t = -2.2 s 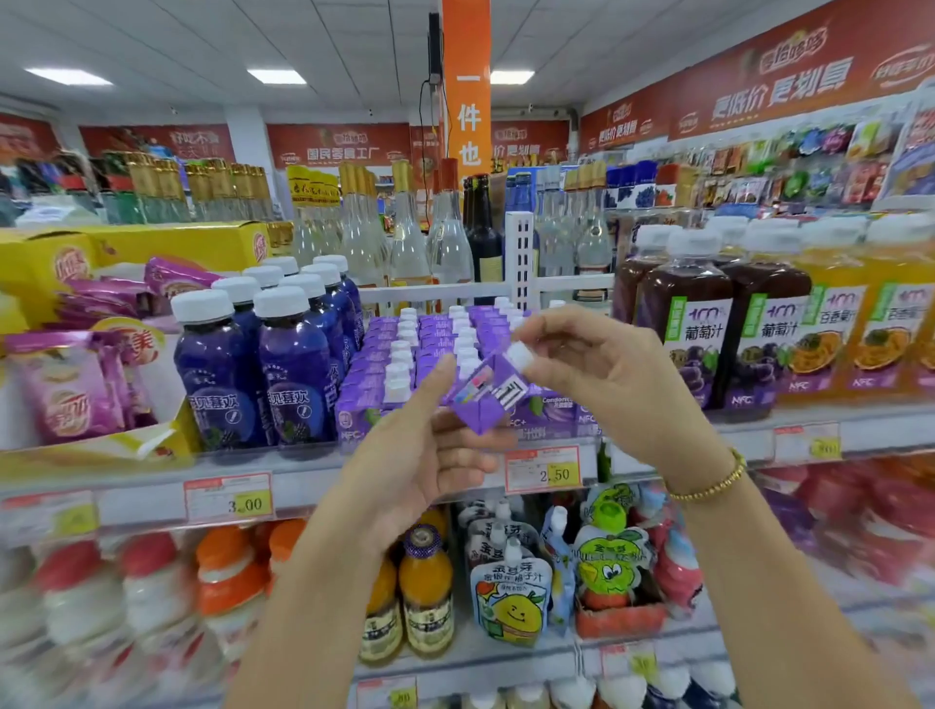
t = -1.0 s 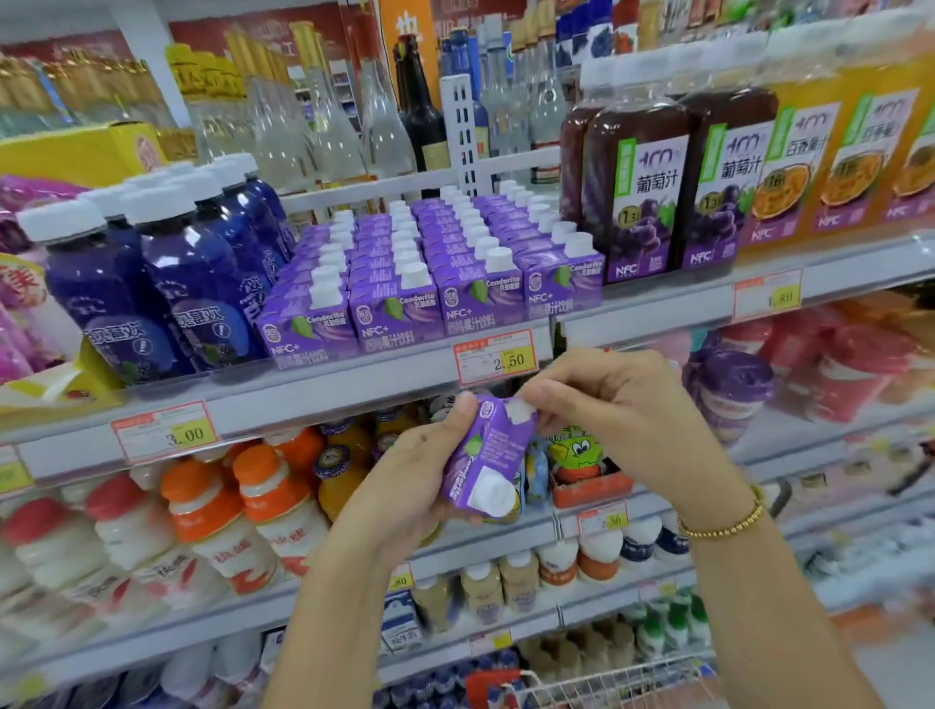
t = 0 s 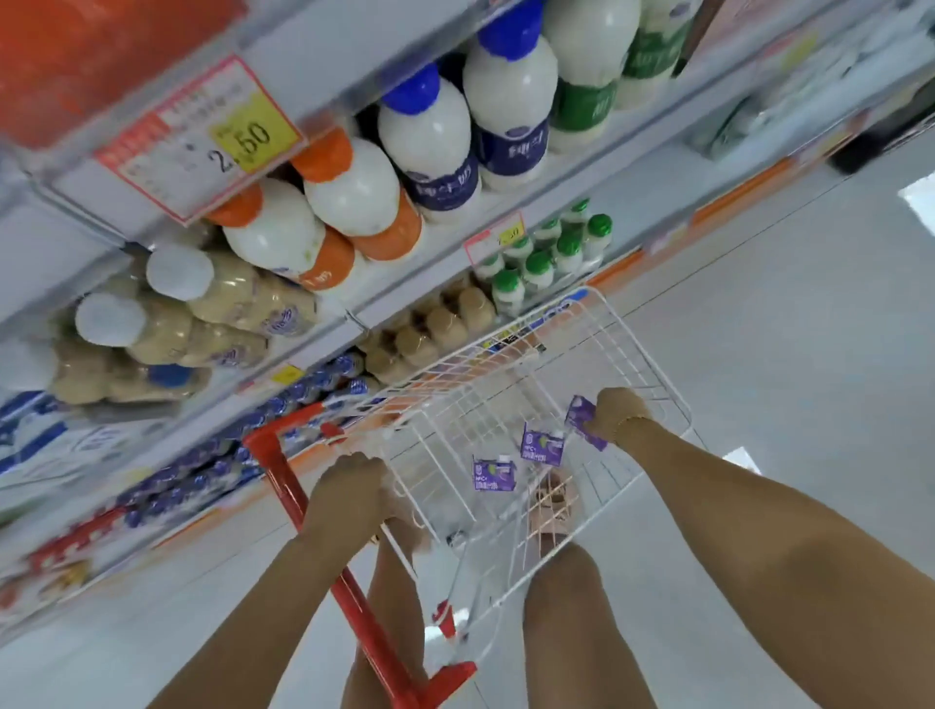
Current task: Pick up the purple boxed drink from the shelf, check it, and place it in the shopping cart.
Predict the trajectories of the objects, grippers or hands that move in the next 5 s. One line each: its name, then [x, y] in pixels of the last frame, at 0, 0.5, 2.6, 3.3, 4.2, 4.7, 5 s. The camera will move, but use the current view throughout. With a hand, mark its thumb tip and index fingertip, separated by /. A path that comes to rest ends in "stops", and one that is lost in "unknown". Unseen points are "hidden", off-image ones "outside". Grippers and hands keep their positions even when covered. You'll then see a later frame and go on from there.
left hand: [383, 509]/[385, 491] [385, 467]/[381, 459] unknown

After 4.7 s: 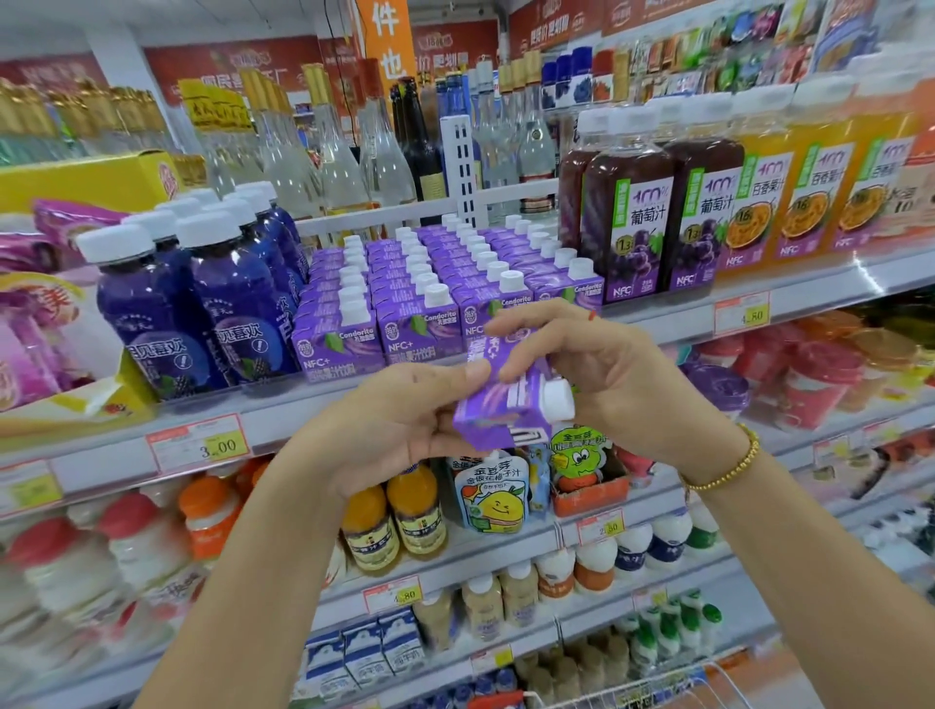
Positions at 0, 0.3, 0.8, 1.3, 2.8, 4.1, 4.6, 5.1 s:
purple juice carton with white cap: [507, 396] [481, 329] [480, 219] [502, 192] hidden [503, 245] stops
purple juice carton with white cap: hidden hidden hidden hidden [546, 278] [544, 457] [537, 448] [573, 439]
left hand: [501, 363]/[522, 394] [501, 357]/[466, 309] [470, 239]/[468, 203] [495, 202]/[478, 195] [510, 268]/[512, 249] [496, 436]/[517, 463] [524, 470]/[507, 424] [550, 455]/[545, 399]
right hand: [513, 407]/[496, 370] [527, 331]/[498, 323] [521, 244]/[518, 200] [541, 262]/[554, 278] [551, 298]/[567, 219] [537, 491]/[573, 461] [552, 515]/[573, 439] [605, 424]/[590, 397]

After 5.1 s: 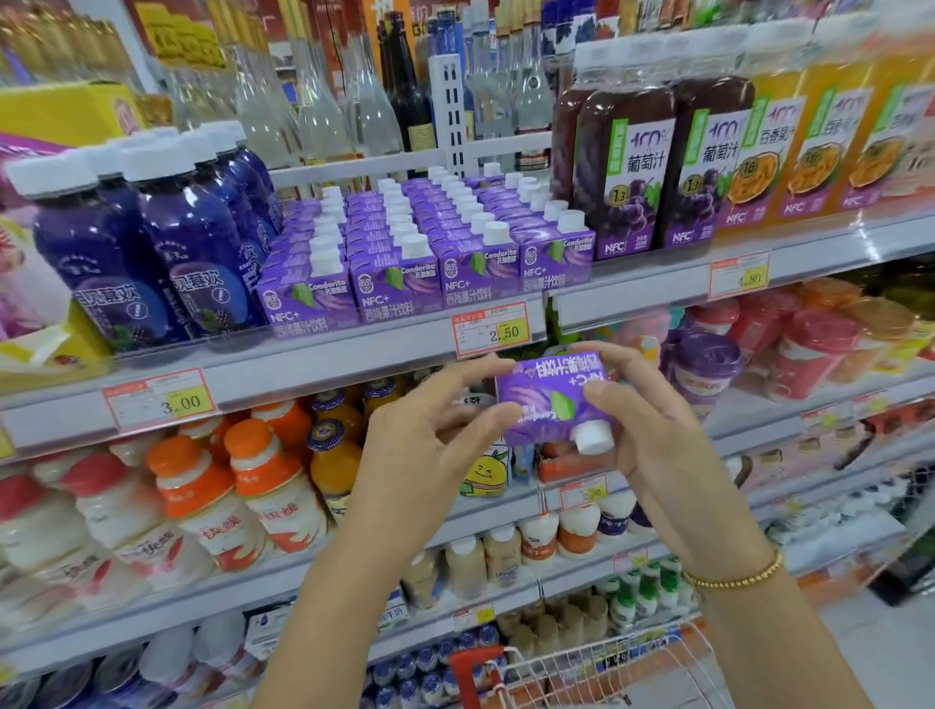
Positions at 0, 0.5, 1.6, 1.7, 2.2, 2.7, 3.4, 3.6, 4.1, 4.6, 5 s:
purple juice carton with white cap: [552, 398] [512, 214] [495, 183] [495, 186] hidden hidden [500, 170] stops
purple juice carton with white cap: hidden hidden hidden hidden [507, 193] [508, 107] [595, 288] [611, 298] [603, 344] [588, 375] [582, 358]
left hand: [526, 412]/[523, 354] [533, 238]/[526, 179] [493, 181]/[482, 173] [487, 181]/[479, 183] [513, 185]/[520, 179] [498, 72]/[503, 64] [614, 288]/[561, 281] [619, 312]/[596, 290] [598, 356]/[585, 309] [534, 344]/[539, 345] [571, 362]/[569, 368]
right hand: [587, 382]/[573, 355] [559, 160]/[529, 244] [531, 225]/[545, 232] [533, 224]/[545, 232] [535, 226]/[545, 230] [533, 230]/[544, 225] [585, 315]/[582, 262] [605, 339]/[623, 273] [619, 368]/[613, 301] [597, 382]/[571, 379] [614, 386]/[582, 340]

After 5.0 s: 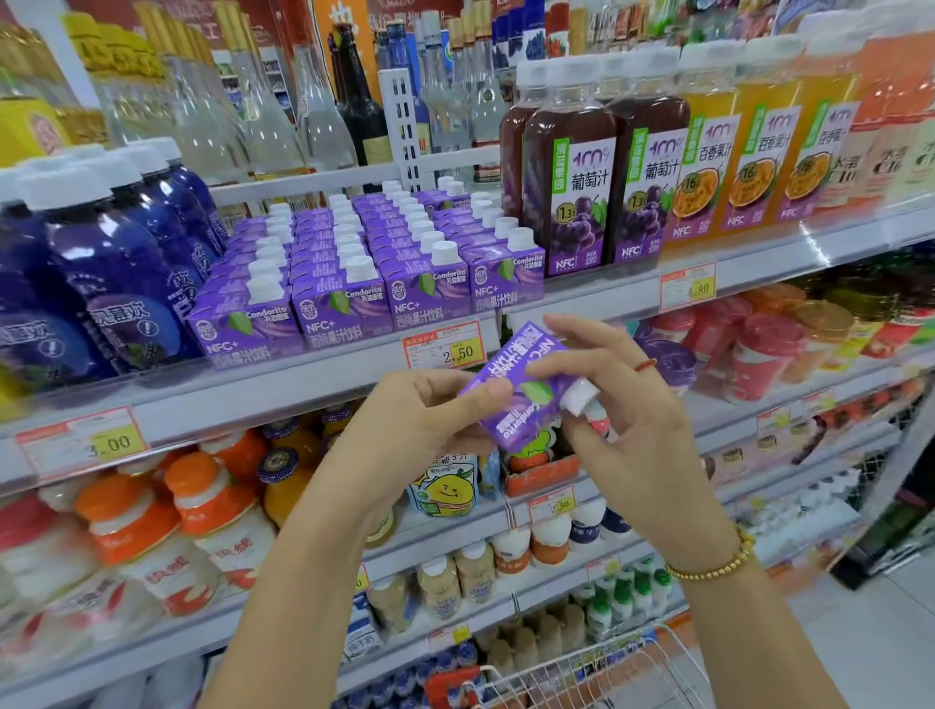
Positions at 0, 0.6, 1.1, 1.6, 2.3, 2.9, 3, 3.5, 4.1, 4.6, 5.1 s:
purple juice carton with white cap: [526, 386] [518, 327] [471, 185] [465, 153] hidden hidden hidden [439, 201] stops
purple juice carton with white cap: hidden hidden hidden hidden hidden [467, 172] [457, 159] [536, 282] [543, 389] [513, 417] [494, 414]
left hand: [516, 390]/[520, 392] [519, 350]/[503, 285] [455, 221]/[458, 157] [467, 158]/[458, 148] [478, 187]/[464, 190] [458, 132]/[452, 145] [445, 119]/[443, 120] [522, 259]/[502, 259] [526, 418]/[513, 359] [474, 409]/[470, 391] [480, 427]/[475, 399]
right hand: [564, 409]/[527, 366] [526, 316]/[533, 271] [523, 182]/[505, 196] [507, 268]/[511, 252] [511, 257]/[512, 251] [508, 259]/[512, 253] [505, 259]/[511, 252] [508, 310]/[518, 239] [560, 387]/[549, 362] [555, 413]/[519, 434] [552, 430]/[524, 384]

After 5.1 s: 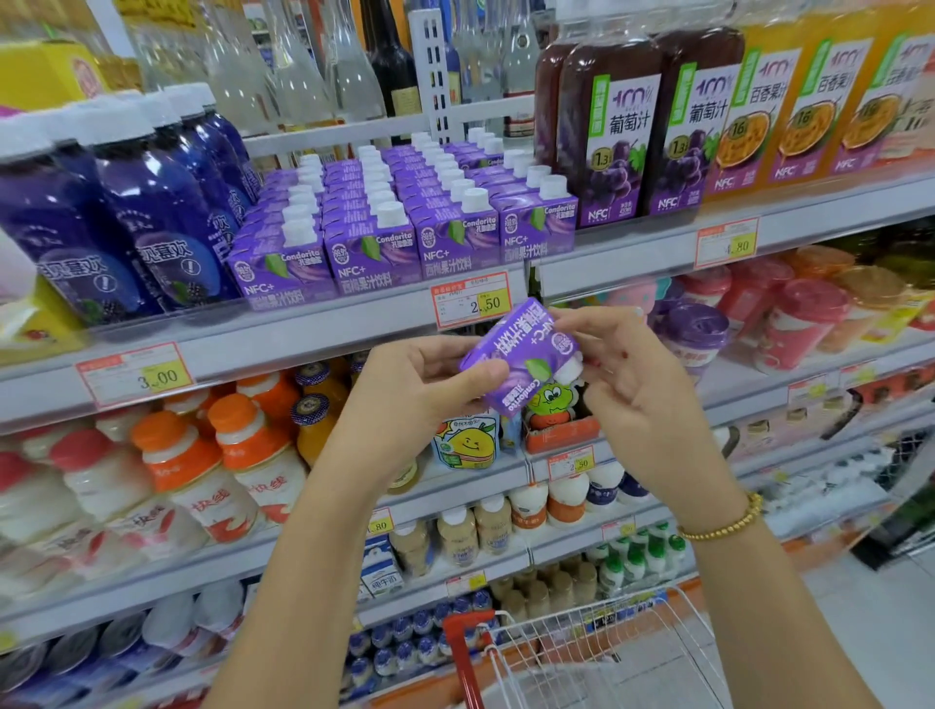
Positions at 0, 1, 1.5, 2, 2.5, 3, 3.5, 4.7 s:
purple juice carton with white cap: [522, 357] [493, 105] [504, 124] [496, 156] [495, 148] [492, 136] [488, 115] hidden
purple juice carton with white cap: hidden hidden hidden hidden hidden [500, 121] [548, 250] [450, 461]
left hand: [507, 368]/[502, 344] [469, 142]/[477, 82] [497, 130]/[497, 109] [493, 161]/[491, 148] [531, 146]/[523, 150] [489, 84]/[484, 103] [502, 255]/[520, 231] [452, 473]/[440, 409]
right hand: [577, 378]/[552, 328] [558, 147]/[563, 176] [561, 219]/[566, 175] [559, 220]/[562, 177] [559, 220]/[560, 176] [562, 232]/[563, 178] [552, 288]/[571, 196] [457, 459]/[442, 459]

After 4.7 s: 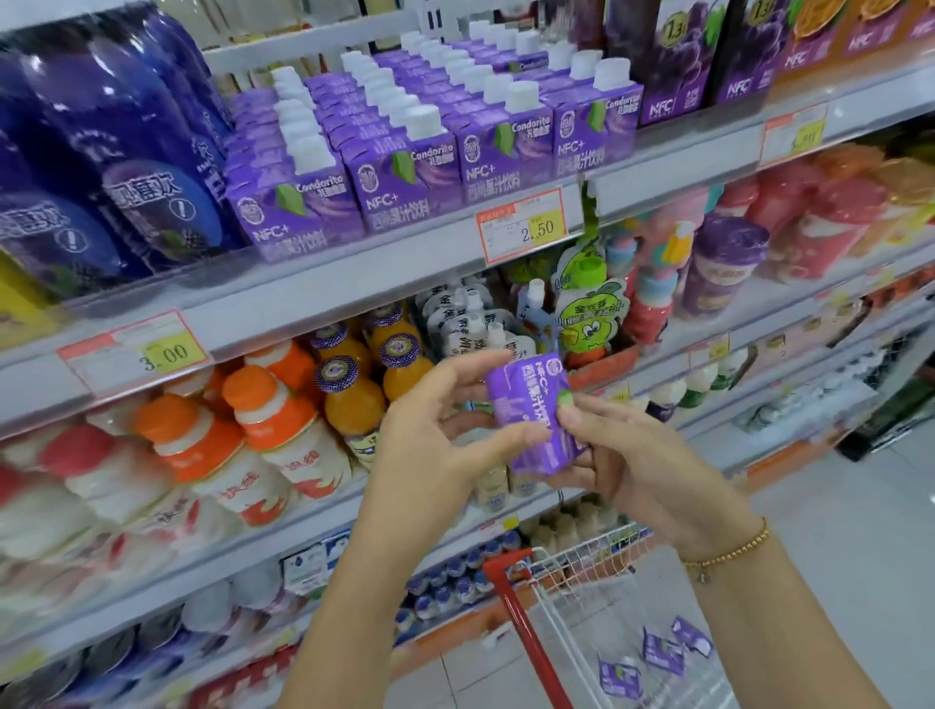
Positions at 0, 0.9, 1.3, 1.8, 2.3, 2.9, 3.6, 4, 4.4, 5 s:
purple juice carton with white cap: [535, 412] [544, 379] [613, 372] [637, 57] outside hidden hidden hidden [591, 30] [591, 30]
purple juice carton with white cap: hidden hidden hidden hidden hidden hidden [550, 63] outside [741, 148] [737, 282]
left hand: [550, 426]/[517, 355] [547, 408]/[538, 349] [595, 327]/[608, 346] [646, 104]/[605, 18] [537, 5]/outside [516, 55]/[509, 62] [580, 20]/[567, 27] outside [701, 152]/[724, 94] [763, 324]/[698, 263]
right hand: [544, 409]/[514, 411] [587, 402]/[592, 372] [648, 368]/[649, 316] [689, 141]/[688, 91] [669, 163]/[662, 117] [671, 157]/[663, 117] [666, 161]/[662, 118] [659, 157]/[656, 119] [725, 201]/[733, 62] [737, 328]/[733, 250]

